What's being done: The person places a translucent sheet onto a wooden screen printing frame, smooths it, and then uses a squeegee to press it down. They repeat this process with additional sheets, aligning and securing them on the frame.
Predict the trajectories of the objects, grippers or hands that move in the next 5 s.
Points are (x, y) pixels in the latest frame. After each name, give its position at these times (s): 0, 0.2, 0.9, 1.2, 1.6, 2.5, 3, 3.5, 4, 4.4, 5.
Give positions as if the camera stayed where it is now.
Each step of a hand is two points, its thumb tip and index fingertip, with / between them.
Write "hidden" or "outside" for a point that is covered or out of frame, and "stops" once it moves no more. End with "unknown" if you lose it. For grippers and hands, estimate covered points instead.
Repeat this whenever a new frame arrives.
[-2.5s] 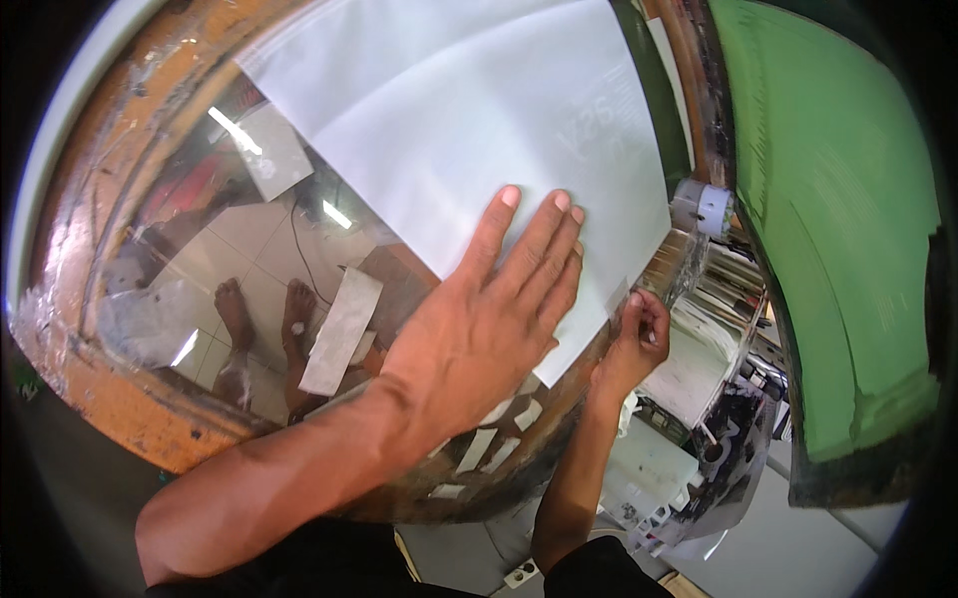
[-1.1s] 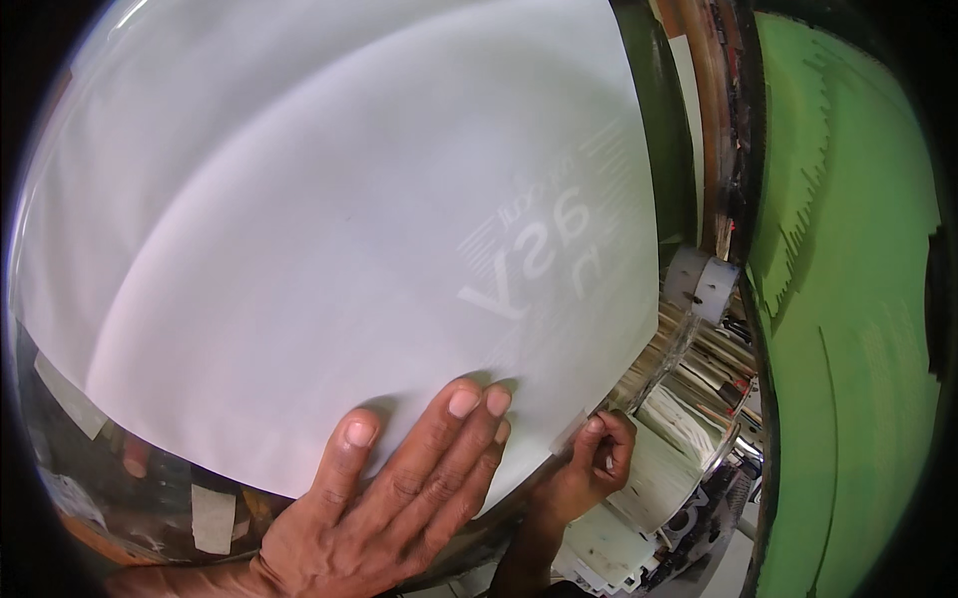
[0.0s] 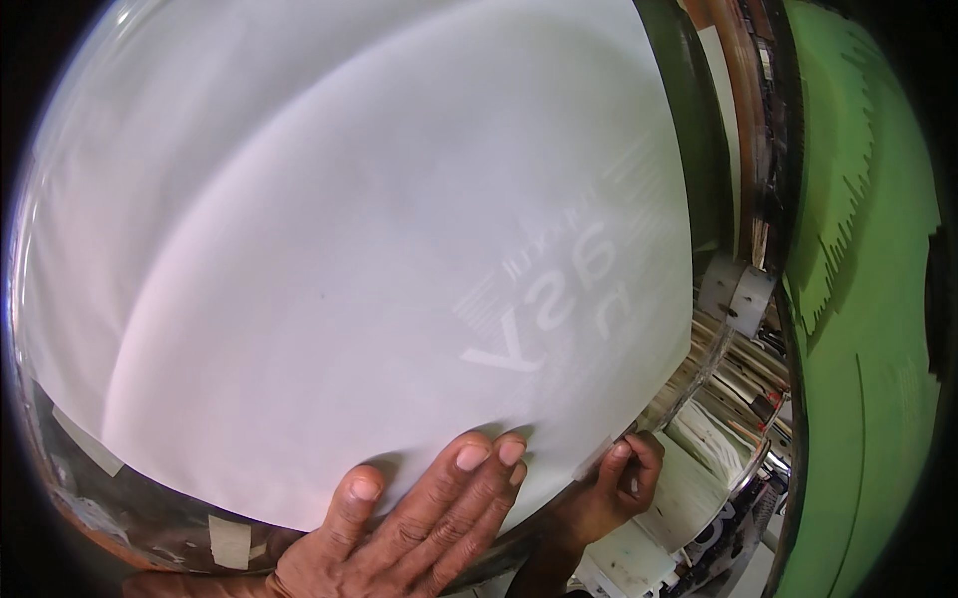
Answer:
translucent white printed plastic sheet: (382, 262) (384, 265) (388, 258) (389, 255) (389, 249) (381, 255) (380, 259) (379, 262) (490, 327) (496, 343) (352, 399)
right hand: (621, 441)/(621, 440) (619, 442)/(620, 441) (622, 442)/(623, 439) (622, 442)/(623, 438) (625, 438)/(623, 433) (626, 414)/(631, 409) (622, 411)/(628, 408) (615, 409)/(621, 403) (606, 385)/(613, 379) (590, 380)/(614, 371) (617, 430)/(617, 424)

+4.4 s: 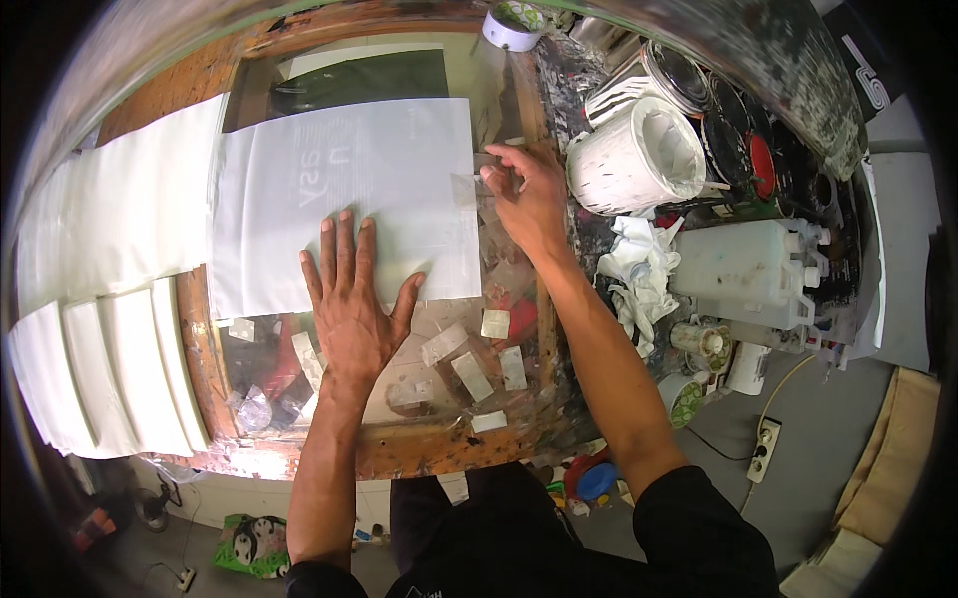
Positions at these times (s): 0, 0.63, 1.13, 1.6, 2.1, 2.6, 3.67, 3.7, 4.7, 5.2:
translucent white printed plastic sheet: (347, 202) (314, 249) (291, 286) (447, 285) (396, 271) (437, 286) (444, 294) (443, 293) (388, 286) hidden
right hand: (487, 171)/(491, 153) (519, 172)/(531, 171) (487, 200)/(504, 176) (510, 179)/(507, 167) (491, 212)/(518, 191) (497, 209)/(517, 176) (484, 174)/(494, 145) (483, 175)/(494, 146) (475, 184)/(488, 161) (482, 187)/(488, 179)

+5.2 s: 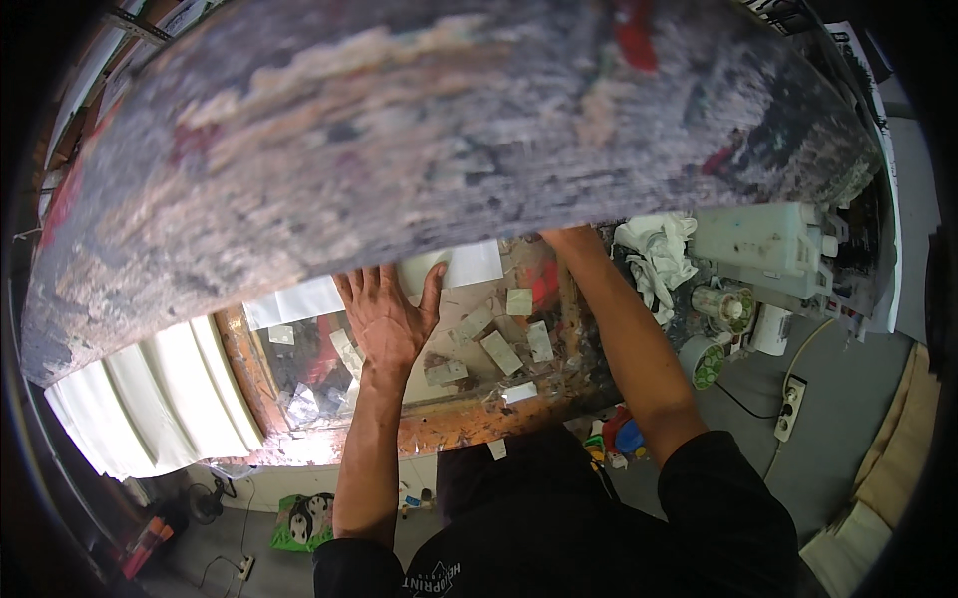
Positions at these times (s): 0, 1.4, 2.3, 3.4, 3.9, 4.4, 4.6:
right hand: (492, 169)/(496, 161) (511, 173)/(528, 149) (523, 183)/(521, 162) (501, 181)/(509, 159) (501, 184)/(514, 135) (497, 175)/(505, 121) (491, 177)/(508, 125)

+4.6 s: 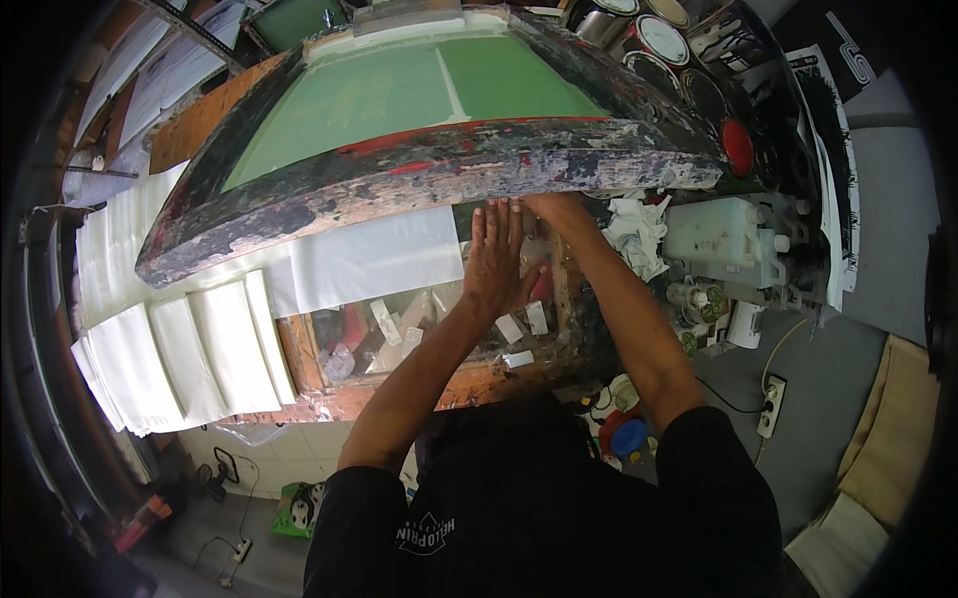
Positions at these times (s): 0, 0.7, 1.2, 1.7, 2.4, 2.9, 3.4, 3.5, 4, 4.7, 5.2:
translucent white printed plastic sheet: (367, 260) (367, 260) (356, 249) (394, 229) (376, 227) (381, 240) (390, 234) (390, 236) (388, 242) (386, 240) (402, 253)
left hand: (544, 265)/(512, 207) (545, 263)/(508, 198) (431, 253)/(427, 231) (420, 260)/(372, 224) (403, 253)/(349, 209) (389, 266)/(337, 227) (384, 264)/(335, 225) (381, 264)/(331, 227) (382, 261)/(329, 232) (384, 266)/(331, 229) (379, 269)/(326, 234)
right hand: (504, 189)/(519, 147) (525, 198)/(541, 168) (522, 246)/(535, 219) (516, 245)/(528, 216) (501, 251)/(506, 218) (509, 252)/(511, 220) (509, 251)/(512, 222) (507, 252)/(512, 222) (512, 251)/(514, 223) (514, 251)/(518, 226) (505, 255)/(512, 224)

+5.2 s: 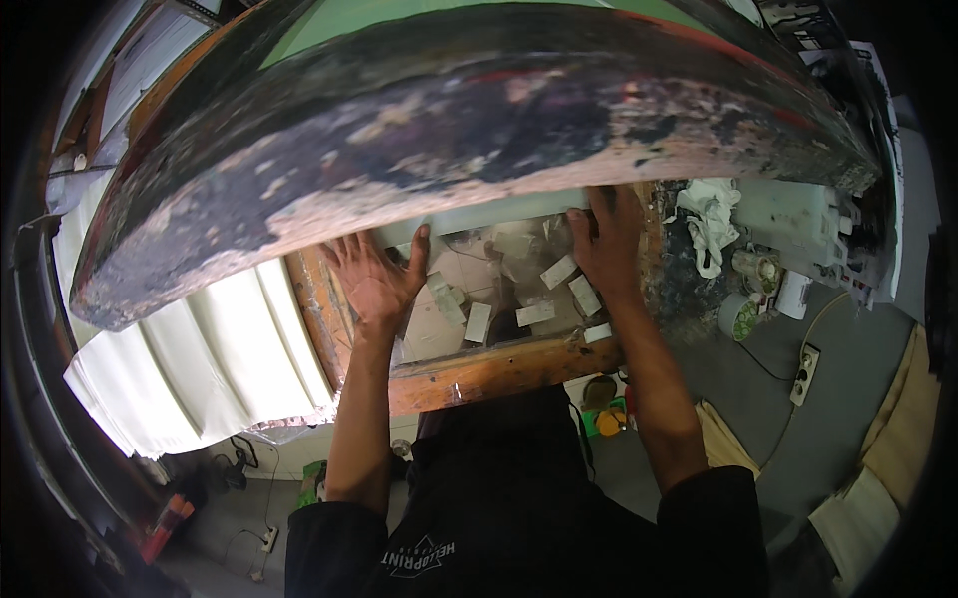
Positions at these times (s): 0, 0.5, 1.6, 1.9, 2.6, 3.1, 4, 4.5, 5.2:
translucent white printed plastic sheet: (476, 214) (480, 217) (466, 206) (409, 252) hidden hidden hidden (435, 144) (435, 162)
left hand: (424, 232)/(355, 193) (423, 237)/(357, 194) (432, 234)/(364, 191) (438, 239)/(374, 220) (438, 242)/(377, 212) (408, 250)/(404, 213) (443, 248)/(394, 219) (356, 234)/(306, 207) (365, 232)/(322, 195)
right hand: (573, 214)/(582, 179) (574, 215)/(585, 180) (582, 208)/(588, 177) (581, 215)/(588, 189) (579, 218)/(590, 203) (586, 218)/(591, 199) (592, 211)/(597, 190) (592, 202)/(594, 171) (605, 193)/(608, 162)

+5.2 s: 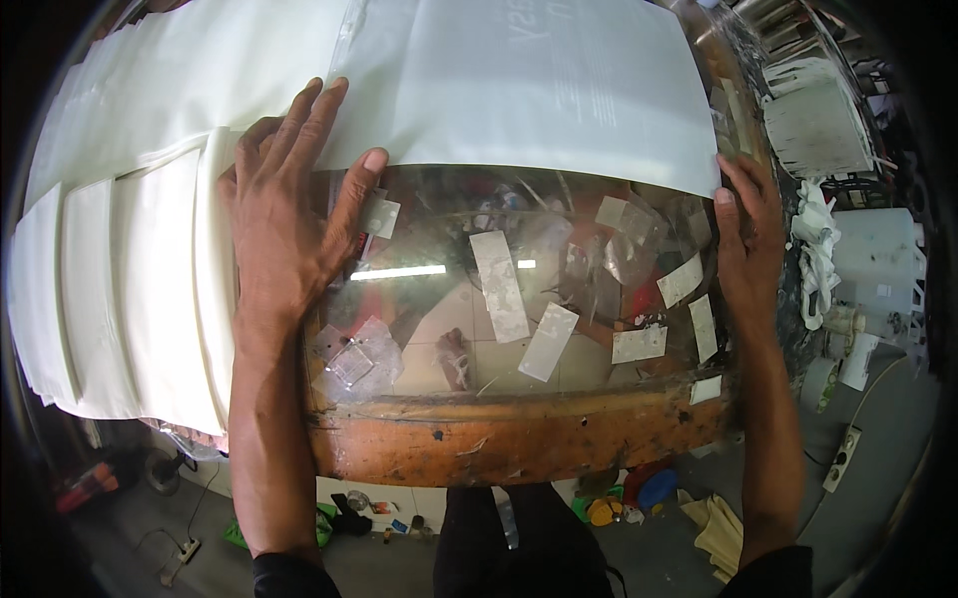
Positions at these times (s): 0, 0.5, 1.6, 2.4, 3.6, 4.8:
translucent white printed plastic sheet: (524, 78) (521, 82) (533, 79) (576, 80) (511, 94) (516, 100)
left hand: (385, 157)/(339, 85) (365, 158)/(333, 103) (347, 164)/(311, 106) (337, 163)/(308, 110) (361, 161)/(329, 105) unknown
right hand: (724, 193)/(722, 159) (718, 190)/(717, 160) (708, 191)/(708, 159) (702, 152)/(702, 123) (729, 146)/(715, 117) (726, 151)/(712, 122)

